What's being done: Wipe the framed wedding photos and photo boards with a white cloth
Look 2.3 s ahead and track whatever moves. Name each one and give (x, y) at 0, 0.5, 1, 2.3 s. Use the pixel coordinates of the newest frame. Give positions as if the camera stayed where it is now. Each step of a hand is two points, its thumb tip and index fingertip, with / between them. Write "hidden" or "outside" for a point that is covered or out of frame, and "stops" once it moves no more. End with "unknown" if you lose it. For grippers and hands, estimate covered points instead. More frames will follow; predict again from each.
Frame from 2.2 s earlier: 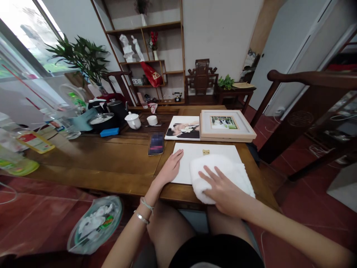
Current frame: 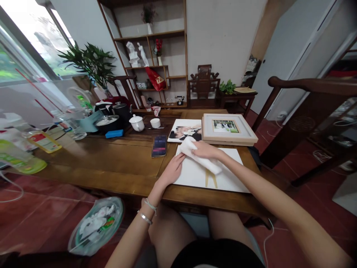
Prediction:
white cloth: (200, 155) (214, 150) (236, 165) (242, 175)
right hand: (194, 151)/(190, 151) (209, 147)/(206, 146) (232, 165)/(227, 163) (225, 191)/(228, 189)

